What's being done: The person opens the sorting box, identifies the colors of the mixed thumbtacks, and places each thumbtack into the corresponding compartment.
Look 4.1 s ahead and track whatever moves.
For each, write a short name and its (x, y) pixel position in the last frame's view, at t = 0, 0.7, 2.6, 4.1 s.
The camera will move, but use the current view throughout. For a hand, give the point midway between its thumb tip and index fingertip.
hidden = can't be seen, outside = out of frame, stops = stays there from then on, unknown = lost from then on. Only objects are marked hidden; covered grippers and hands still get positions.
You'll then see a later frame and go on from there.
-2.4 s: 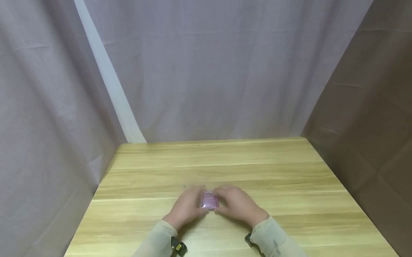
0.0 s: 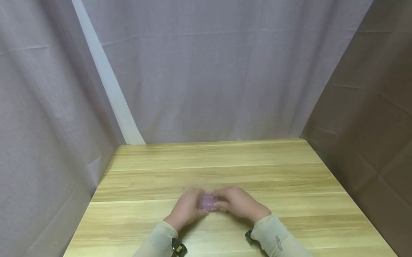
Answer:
black thumbtack: hidden hidden (228, 208) (214, 203)
left hand: (213, 202) (213, 201) (198, 195) (194, 202)
right hand: (220, 198) (220, 188) (235, 207) (222, 203)

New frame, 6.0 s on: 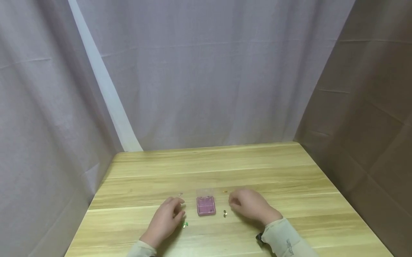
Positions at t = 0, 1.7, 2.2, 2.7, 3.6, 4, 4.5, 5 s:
black thumbtack: (225, 211) (225, 211) (217, 207) (211, 207) (209, 211) stops
right hand: (237, 204) (232, 209) (223, 206) (218, 208) (219, 207) (225, 204) (231, 208) (231, 215)

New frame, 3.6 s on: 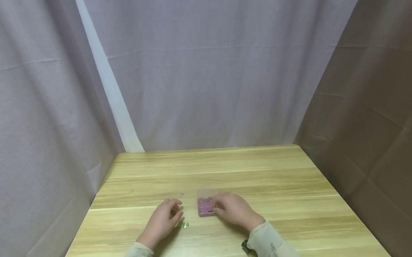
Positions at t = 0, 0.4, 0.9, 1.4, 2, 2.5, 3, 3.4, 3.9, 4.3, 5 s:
black thumbtack: (225, 216) (225, 216) (225, 216) (224, 216) (223, 214) (217, 210) (211, 206) stops
right hand: (220, 208) (226, 205) (231, 209) (231, 216) (230, 213) (224, 208) (219, 206) (217, 205) (218, 206) (226, 206) (234, 213)

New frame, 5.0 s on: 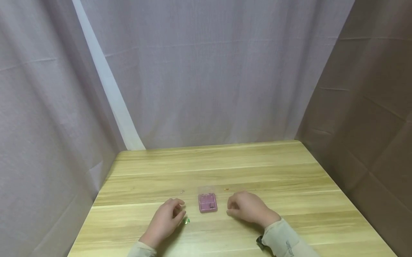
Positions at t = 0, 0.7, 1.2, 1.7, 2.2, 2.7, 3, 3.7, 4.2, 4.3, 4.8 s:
black thumbtack: (228, 211) (227, 210) (222, 204) (213, 204) stops
left hand: (192, 207) (193, 208) (194, 208) (194, 208) (194, 212) (194, 216) (197, 219) (196, 220) (195, 218) stops
right hand: (234, 210) (234, 210) (229, 204) (220, 204) (220, 204) (224, 201) (229, 202) stops

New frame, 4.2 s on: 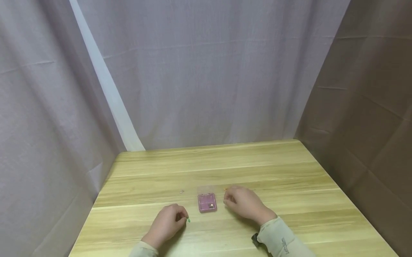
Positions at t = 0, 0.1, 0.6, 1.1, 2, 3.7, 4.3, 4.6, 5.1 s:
green thumbtack: (187, 218) (187, 218) (188, 216) (195, 206) (204, 203) (202, 208) stops
green thumbtack: hidden hidden hidden hidden hidden (183, 222) (183, 218) (184, 216) (193, 207)
left hand: (194, 218) (194, 218) (195, 216) (202, 207) (211, 204) (191, 216) (189, 215) (190, 214) (199, 207)

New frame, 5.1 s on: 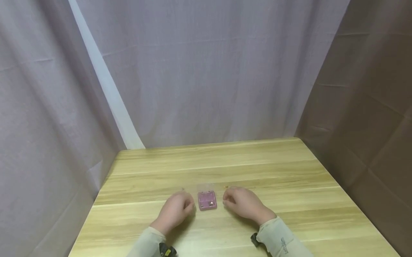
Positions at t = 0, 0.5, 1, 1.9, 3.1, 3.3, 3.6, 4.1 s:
green thumbtack: (193, 205) (203, 201) (203, 205) stops
green thumbtack: hidden hidden hidden hidden (185, 218) (185, 217) (187, 213) (197, 201)
left hand: (199, 205) (209, 202) (209, 202) (192, 211) (193, 218) (193, 217) (194, 213) (204, 202)

